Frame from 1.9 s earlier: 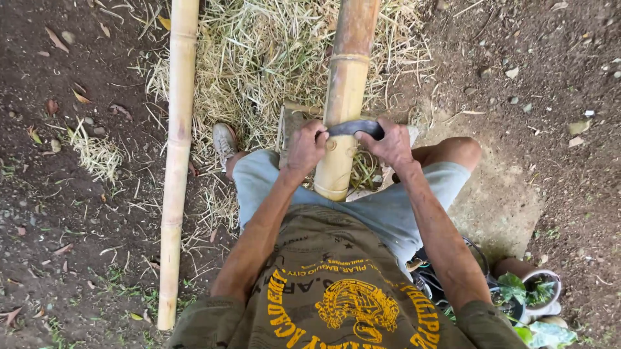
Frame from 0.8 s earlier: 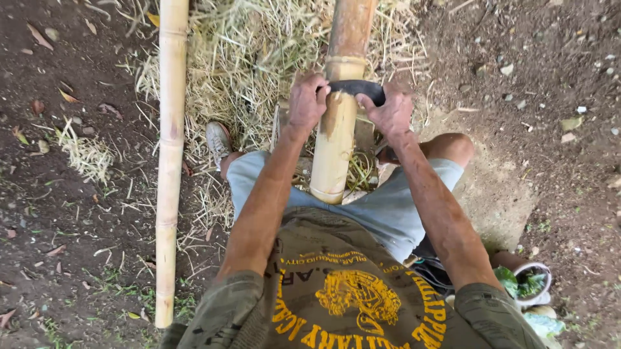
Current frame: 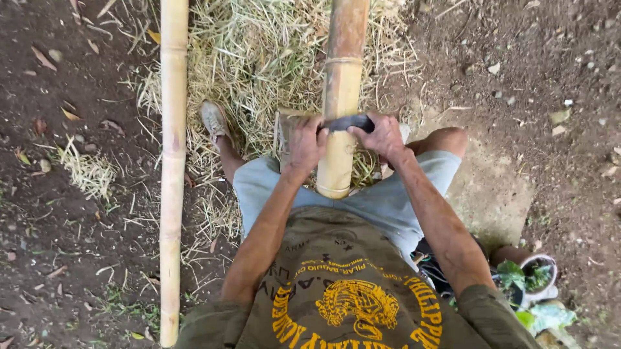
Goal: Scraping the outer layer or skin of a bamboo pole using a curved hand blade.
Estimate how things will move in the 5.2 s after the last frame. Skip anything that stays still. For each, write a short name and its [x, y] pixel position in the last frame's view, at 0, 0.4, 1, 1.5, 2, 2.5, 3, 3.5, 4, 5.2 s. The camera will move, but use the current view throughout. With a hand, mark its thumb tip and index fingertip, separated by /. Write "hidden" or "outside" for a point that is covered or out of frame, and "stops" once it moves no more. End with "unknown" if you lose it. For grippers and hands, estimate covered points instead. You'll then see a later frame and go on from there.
curved hand blade: [353, 121] [357, 127] [355, 106] [347, 126] [360, 78] [364, 67] [360, 96] [344, 152] [368, 72] [367, 66]
left hand: [324, 133]/[324, 122] [337, 136]/[331, 128] [317, 129]/[300, 118] [336, 129]/[337, 137] [328, 79]/[326, 67] [337, 70]/[338, 68] [330, 96]/[330, 94] [315, 163]/[313, 161] [340, 79]/[337, 73] [340, 69]/[339, 69]
right hand: [351, 132]/[363, 123] [353, 134]/[370, 123] [356, 118]/[370, 118] [352, 136]/[364, 138] [366, 84]/[388, 85] [363, 72]/[383, 72] [360, 101]/[378, 97] [340, 160]/[355, 147] [366, 81]/[390, 79] [367, 75]/[390, 70]

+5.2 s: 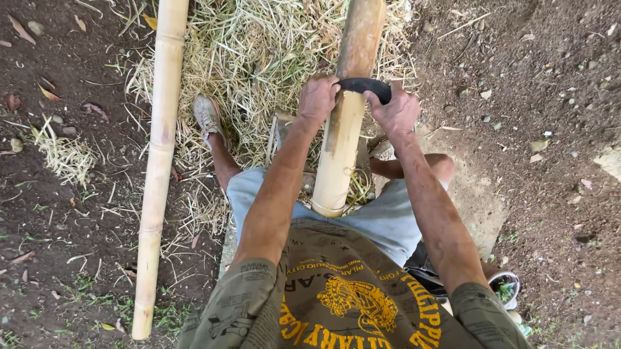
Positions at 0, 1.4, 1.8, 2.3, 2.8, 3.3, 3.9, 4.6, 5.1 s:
curved hand blade: [366, 84] [361, 87] [357, 117] [353, 157] [362, 90] [353, 137] [359, 106] [351, 132] [357, 113]
left hand: [339, 85]/[338, 84] [334, 87]/[332, 84] [328, 118]/[324, 121] [325, 163]/[319, 162] [334, 90]/[333, 86] [321, 135]/[320, 136] [327, 105]/[328, 107] [318, 134]/[316, 139] [319, 115]/[324, 117]
right hand: [366, 93]/[388, 91] [362, 97]/[384, 96] [361, 126]/[379, 127] [353, 167]/[368, 159] [364, 99]/[386, 98] [356, 141]/[377, 140] [359, 114]/[380, 111] [353, 142]/[374, 140] [359, 121]/[379, 122]

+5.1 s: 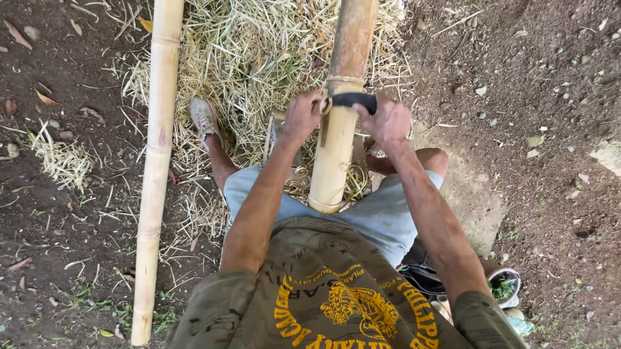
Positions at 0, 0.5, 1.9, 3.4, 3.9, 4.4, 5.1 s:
curved hand blade: [354, 99] [353, 88] [388, 116] [355, 77] [349, 101] [340, 151] [351, 71]
left hand: [317, 103]/[322, 104] [320, 88]/[322, 92] [335, 162]/[331, 149] [324, 81]/[322, 80] [318, 103]/[316, 104] [309, 163]/[305, 162] [320, 77]/[318, 76]
right hand: [356, 106]/[376, 107] [357, 93]/[378, 91] [385, 131]/[394, 143] [353, 86]/[373, 83] [347, 107]/[368, 107] [338, 158]/[353, 149] [350, 82]/[370, 82]

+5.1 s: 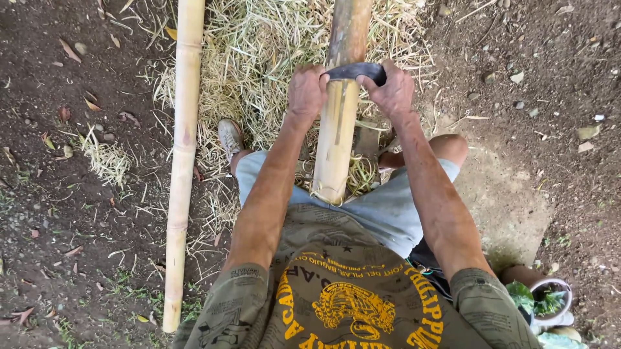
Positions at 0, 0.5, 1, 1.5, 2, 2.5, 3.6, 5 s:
curved hand blade: [359, 70] [354, 115] [350, 148] [356, 78] [349, 122] [344, 138] [355, 84] [347, 147]
left hand: [327, 78]/[325, 77] [320, 121]/[319, 119] [318, 161]/[314, 163] [323, 84]/[321, 83] [318, 129]/[315, 128] [313, 148]/[309, 146] [324, 86]/[321, 86] [317, 162]/[313, 161]
right hand: [358, 81]/[380, 80] [353, 123]/[369, 117] [348, 155]/[365, 150] [355, 88]/[375, 88] [350, 130]/[369, 127] [344, 147]/[361, 138] [356, 93]/[374, 95] [347, 157]/[360, 153]

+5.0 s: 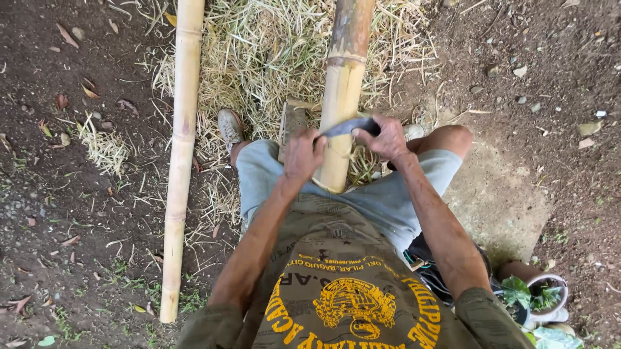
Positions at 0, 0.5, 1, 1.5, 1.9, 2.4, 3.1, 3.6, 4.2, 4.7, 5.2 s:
curved hand blade: [353, 124] [363, 62] [358, 93] [354, 142] [395, 94] [420, 51] [353, 90] [347, 102] [351, 99] [349, 115] [350, 108]
left hand: [324, 138]/[319, 138] [335, 62]/[329, 61] [328, 97]/[321, 98] [326, 160]/[319, 162] [302, 144]/[303, 131] [304, 182]/[310, 179] [341, 113]/[327, 97] [325, 87]/[326, 93] [313, 84]/[315, 90] [352, 114]/[348, 107] [321, 94]/[317, 90]
right hand: [353, 134]/[367, 130] [362, 70]/[381, 73] [356, 103]/[375, 103] [353, 150]/[366, 142] [394, 101]/[406, 105] [415, 66]/[428, 79] [369, 106]/[366, 91] [368, 114]/[356, 92] [409, 63]/[403, 66] [404, 83]/[396, 88] [406, 75]/[400, 78]

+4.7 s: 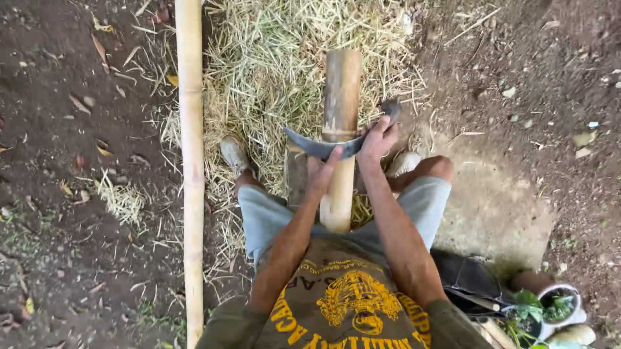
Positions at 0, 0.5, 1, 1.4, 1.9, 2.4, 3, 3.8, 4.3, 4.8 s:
curved hand blade: [338, 150] [338, 144] [342, 156] [343, 131] [342, 136] [341, 136] [341, 136] [341, 135] [347, 114] [345, 154]
left hand: [341, 150]/[336, 143] [308, 136]/[305, 131] [297, 136]/[309, 142] [293, 110]/[304, 121] [292, 115]/[302, 125] [294, 112]/[308, 124] [293, 114]/[306, 124] [288, 111]/[299, 120] [291, 93]/[302, 103] [295, 135]/[298, 139]
right hand: [386, 116]/[380, 121] [388, 107]/[382, 110] [386, 121]/[385, 123] [388, 93]/[389, 101] [387, 100]/[387, 101] [387, 105]/[383, 108] [388, 105]/[391, 94] [387, 91]/[384, 101] [393, 76]/[392, 81] [390, 115]/[394, 110]

